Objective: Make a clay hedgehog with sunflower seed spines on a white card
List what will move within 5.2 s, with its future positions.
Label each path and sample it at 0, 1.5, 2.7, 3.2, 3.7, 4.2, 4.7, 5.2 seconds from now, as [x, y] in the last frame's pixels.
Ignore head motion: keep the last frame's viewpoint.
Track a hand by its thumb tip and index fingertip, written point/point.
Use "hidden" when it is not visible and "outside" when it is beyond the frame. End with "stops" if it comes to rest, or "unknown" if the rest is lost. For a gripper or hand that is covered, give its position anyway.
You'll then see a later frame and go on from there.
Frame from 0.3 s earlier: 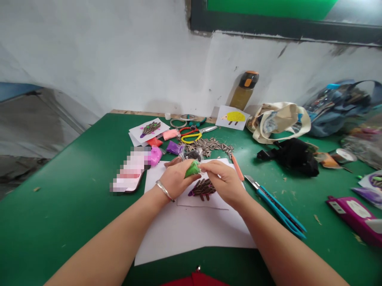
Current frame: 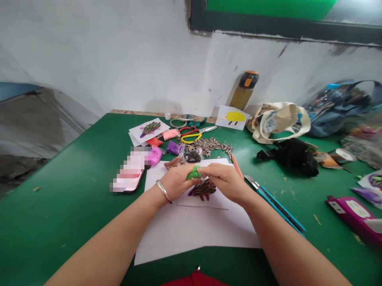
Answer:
left hand: [201, 179]/[200, 175] [204, 181]/[202, 175] [204, 175]/[201, 175] [204, 175]/[201, 171] [204, 176]/[201, 171] [202, 171]/[198, 167] stops
right hand: [206, 173]/[194, 173] [204, 176]/[202, 179] [205, 175]/[201, 173] [204, 172]/[203, 172] [208, 174]/[205, 172] [209, 165]/[206, 163] [205, 169]/[202, 171] [207, 164]/[211, 173]

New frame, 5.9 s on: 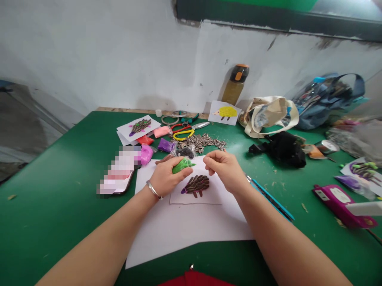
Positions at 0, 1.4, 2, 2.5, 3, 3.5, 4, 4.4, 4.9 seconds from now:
bag of green clay: [183, 165] [183, 165] [182, 164] [181, 163] [182, 163] [182, 163] [184, 165] [189, 170] [189, 175]
left hand: [192, 168]/[189, 162] [192, 168]/[188, 164] [190, 167]/[187, 161] [191, 167]/[187, 162] [191, 167]/[187, 162] [191, 167]/[187, 162] [194, 169]/[187, 174] [197, 172]/[188, 182] [201, 179]/[192, 190]
right hand: [205, 158]/[206, 162] [206, 161]/[204, 166] [209, 176]/[203, 174] [209, 179]/[201, 182] [212, 185]/[200, 189] [214, 184]/[202, 188] [212, 175]/[203, 173] [205, 180]/[198, 172] [202, 185]/[198, 188]

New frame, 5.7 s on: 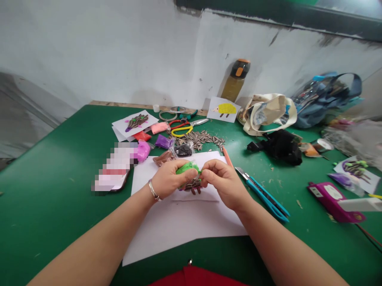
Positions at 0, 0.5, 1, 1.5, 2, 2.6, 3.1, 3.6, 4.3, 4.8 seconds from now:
bag of green clay: [188, 168] [188, 168] [188, 168] [188, 168] [185, 166] [186, 166] [186, 167] [189, 170] [180, 161] [179, 160]
left hand: [198, 171]/[189, 180] [199, 173]/[188, 180] [198, 172]/[186, 180] [198, 172]/[187, 179] [197, 169]/[187, 176] [196, 170]/[187, 177] [196, 170]/[187, 177] [199, 175]/[190, 181] [192, 162]/[185, 169] [192, 161]/[185, 168]
right hand: [203, 172]/[204, 173] [202, 177]/[199, 173] [204, 175]/[202, 180] [204, 175]/[204, 178] [207, 171]/[204, 165] [204, 171]/[207, 174] [200, 177]/[205, 183] [203, 174]/[201, 177] [211, 165]/[210, 166] [206, 172]/[207, 175]

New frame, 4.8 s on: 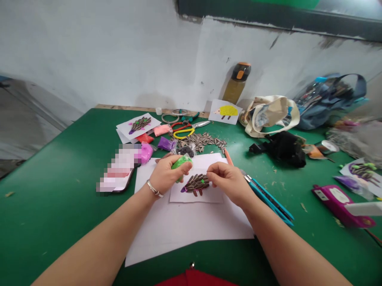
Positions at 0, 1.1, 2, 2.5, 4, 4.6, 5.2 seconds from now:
small green clay ball: [207, 177] hidden hidden hidden hidden [197, 183] [197, 183]
right hand: [208, 174]/[209, 177] [205, 179]/[201, 182] [207, 184]/[198, 189] [206, 185]/[196, 190] [203, 185]/[200, 189] [208, 186]/[197, 191] [203, 190]/[191, 193]

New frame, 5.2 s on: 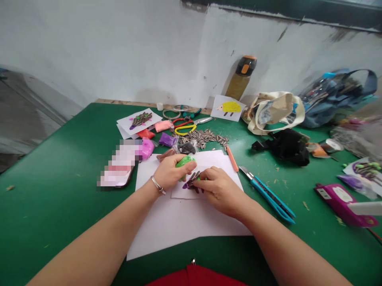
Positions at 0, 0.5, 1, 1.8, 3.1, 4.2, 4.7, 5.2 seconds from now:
left hand: [200, 162]/[191, 171] [199, 160]/[190, 174] [193, 156]/[186, 174] [197, 159]/[188, 175] [196, 157]/[189, 171] [197, 158]/[187, 171] [197, 159]/[188, 171] [199, 164]/[190, 174]
right hand: [205, 186]/[193, 189] [211, 171]/[201, 170] [195, 163]/[188, 166] [199, 169]/[193, 171] [199, 164]/[194, 166] [200, 163]/[202, 173] [203, 165]/[197, 167] [203, 168]/[204, 172]

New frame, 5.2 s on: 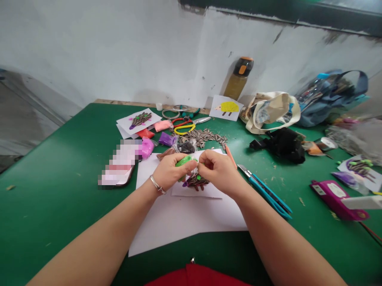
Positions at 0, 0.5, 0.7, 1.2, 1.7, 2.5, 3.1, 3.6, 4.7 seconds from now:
left hand: [199, 162]/[190, 172] [198, 162]/[189, 170] [198, 161]/[189, 170] [196, 158]/[186, 168] [193, 156]/[185, 167] [188, 151]/[183, 166] [190, 159]/[186, 152] [188, 161]/[188, 157] [190, 179]/[186, 183]
right hand: [202, 166]/[204, 170] [198, 163]/[205, 172] [197, 164]/[200, 172] [202, 163]/[203, 171] [203, 162]/[204, 170] [208, 164]/[206, 167] [202, 176]/[198, 179] [199, 176]/[198, 184] [202, 181]/[195, 184]

